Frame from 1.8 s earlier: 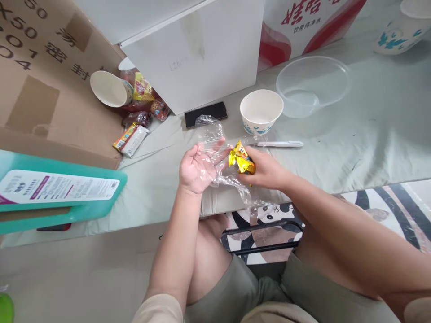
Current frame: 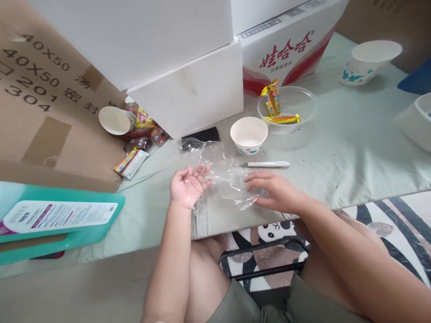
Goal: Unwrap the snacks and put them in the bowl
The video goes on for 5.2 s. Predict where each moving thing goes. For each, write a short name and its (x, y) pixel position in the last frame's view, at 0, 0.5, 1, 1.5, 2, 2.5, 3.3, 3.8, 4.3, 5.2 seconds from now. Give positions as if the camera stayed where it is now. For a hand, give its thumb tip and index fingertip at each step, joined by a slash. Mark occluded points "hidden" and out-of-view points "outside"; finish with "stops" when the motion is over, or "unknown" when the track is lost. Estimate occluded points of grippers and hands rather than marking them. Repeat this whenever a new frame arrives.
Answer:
clear plastic wrap: (221, 175) (220, 177) (221, 192) (235, 198) (232, 193) (233, 190) (229, 198) (236, 208) (311, 245) (252, 198)
left hand: (191, 169)/(189, 178) (231, 213)/(225, 185) (231, 231)/(230, 213) (197, 215)/(193, 216) (184, 194)/(187, 198) (201, 195)/(189, 187) (198, 204)/(192, 193) (175, 210)/(179, 205) (245, 223)/(227, 181) (223, 182)/(222, 182)
right hand: (252, 197)/(247, 193) (247, 180)/(246, 178) (254, 197)/(258, 199) (265, 194)/(270, 193) (270, 164)/(269, 176) (264, 165)/(269, 173) (253, 195)/(246, 188) (254, 221)/(244, 224) (281, 198)/(281, 191) (256, 166)/(257, 167)

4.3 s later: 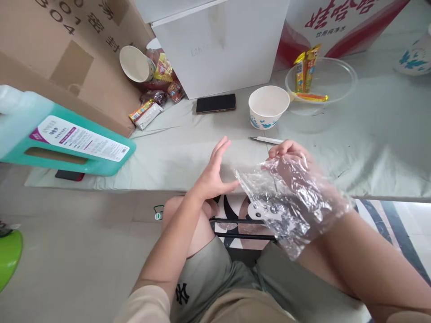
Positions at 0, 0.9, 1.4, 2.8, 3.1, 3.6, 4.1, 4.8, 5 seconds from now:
clear plastic wrap: (293, 202) (250, 159) (237, 156) (241, 148) (241, 146) (247, 145) (245, 147) (273, 88) (271, 92)
left hand: (239, 182)/(232, 142) (227, 142)/(226, 143) (228, 145)/(221, 132) (228, 144)/(227, 144) (229, 148)/(225, 136) (247, 150)/(248, 137) (245, 145)/(242, 140) (260, 95)/(261, 96) (266, 114)/(267, 113)
right hand: (279, 158)/(280, 157) (264, 133)/(264, 136) (251, 149)/(261, 129) (251, 150)/(256, 145) (248, 150)/(254, 144) (244, 149)/(242, 146) (247, 149)/(251, 141) (261, 141)/(259, 140) (264, 139)/(262, 139)

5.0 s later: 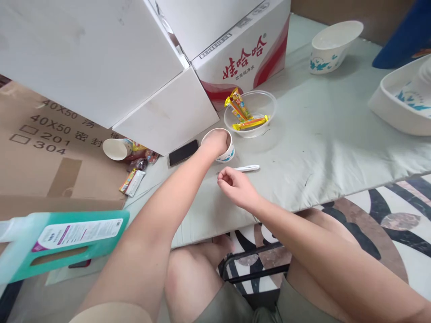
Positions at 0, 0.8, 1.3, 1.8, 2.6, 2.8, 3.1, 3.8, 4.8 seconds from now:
clear plastic wrap: (210, 145) (214, 154) stops
bunch of red, yellow and white snack bars: (133, 182) (133, 182) (133, 182) (136, 190) (193, 195) (196, 186) (193, 182) (187, 184) (201, 184)
clear plastic wrap: (133, 183) (133, 183) (133, 183) (137, 191) (193, 194) (196, 185) (193, 181) (186, 184) (201, 184)
white pen-shaped craft knife: (244, 169) (244, 169) (244, 169) (244, 169) (244, 169) (244, 169) (237, 176) (210, 188) (234, 177)
left hand: (224, 151)/(226, 148) (181, 194)/(171, 207) (139, 202)/(140, 214) (138, 203)/(138, 214) (178, 190)/(197, 185) (189, 182)/(199, 178) (187, 181)/(191, 176) (187, 186)/(185, 177) (194, 187)/(183, 183)
right hand: (220, 183)/(219, 182) (213, 203)/(225, 206) (161, 195)/(163, 195) (146, 191)/(135, 186) (199, 190)/(201, 199) (213, 183)/(215, 184) (235, 179)/(236, 178) (207, 191)/(209, 188) (236, 179)/(234, 174)

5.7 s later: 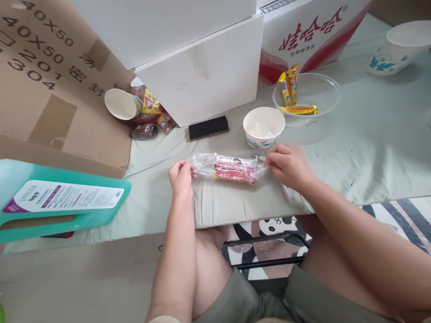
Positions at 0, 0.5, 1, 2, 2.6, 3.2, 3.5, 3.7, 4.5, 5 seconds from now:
bunch of red, yellow and white snack bars: (234, 170) (236, 169) (239, 170) (239, 170) (230, 182) (234, 181) (236, 180) (246, 177) (266, 163) (310, 72)
clear plastic wrap: (225, 168) (229, 168) (221, 169) (229, 187) (217, 187) (219, 189) (217, 187) (215, 176) (208, 193) (217, 183)
left hand: (191, 163)/(190, 165) (208, 168)/(207, 167) (208, 186)/(207, 191) (202, 159)/(204, 162) (212, 171)/(209, 175) (217, 183)/(214, 185) (210, 180)/(203, 187) (204, 164)/(200, 178) (164, 155)/(167, 175) (177, 150)/(179, 168)
right hand: (273, 162)/(267, 167) (260, 173)/(257, 174) (260, 182)/(253, 173) (253, 195)/(240, 179) (237, 192)/(224, 170) (236, 189)/(232, 168) (240, 191)/(231, 168) (236, 186)/(234, 160) (271, 153)/(248, 151) (296, 76)/(311, 51)

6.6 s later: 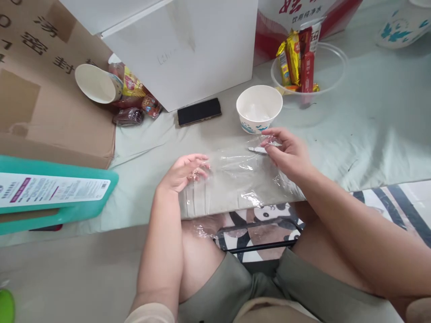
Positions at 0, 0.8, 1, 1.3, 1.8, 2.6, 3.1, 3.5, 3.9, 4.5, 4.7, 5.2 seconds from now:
clear plastic wrap: (232, 184) (227, 177) (228, 177) (225, 171) (232, 163) (237, 169) (237, 164) (235, 162) (232, 185) (237, 161) (238, 165) (237, 158)
left hand: (204, 163)/(205, 161) (186, 148)/(182, 150) (188, 144)/(183, 147) (176, 136)/(173, 143) (204, 163)/(200, 154) (196, 153)/(193, 150) (174, 148)/(181, 152) (189, 165)/(191, 143) (198, 175)/(210, 150) (205, 150)/(204, 155) (229, 161)/(223, 159) (224, 157)/(223, 156)
right hand: (264, 147)/(260, 134) (270, 139)/(268, 139) (272, 139)/(271, 139) (264, 144)/(268, 130) (269, 137)/(275, 136) (271, 140)/(275, 140) (285, 139)/(292, 140) (294, 138)/(287, 127) (265, 142)/(261, 135) (243, 146)/(251, 151) (242, 146)/(250, 151) (243, 141)/(250, 148)

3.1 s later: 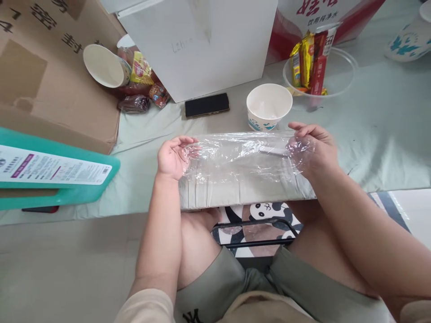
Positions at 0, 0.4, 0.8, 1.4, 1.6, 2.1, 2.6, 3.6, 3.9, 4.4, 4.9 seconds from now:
clear plastic wrap: (242, 159) (240, 157) (236, 179) (242, 157) (242, 161) (243, 153) (239, 160) (245, 146) (245, 151) (243, 155) (243, 156)
left hand: (181, 138)/(187, 143) (196, 156)/(198, 135) (203, 167)/(217, 144) (212, 143)/(210, 148) (234, 156)/(227, 154) (231, 151)/(229, 151) (225, 160)/(220, 165) (233, 152)/(227, 151) (233, 153)/(229, 148) (234, 157)/(233, 146) (220, 152)/(223, 151)
right hand: (291, 138)/(298, 140) (300, 137)/(294, 126) (272, 139)/(268, 132) (249, 142)/(257, 148) (248, 142)/(255, 147) (250, 137)/(256, 145) (252, 142)/(253, 147) (271, 130)/(261, 137) (254, 148)/(250, 144) (256, 149)/(249, 145) unknown

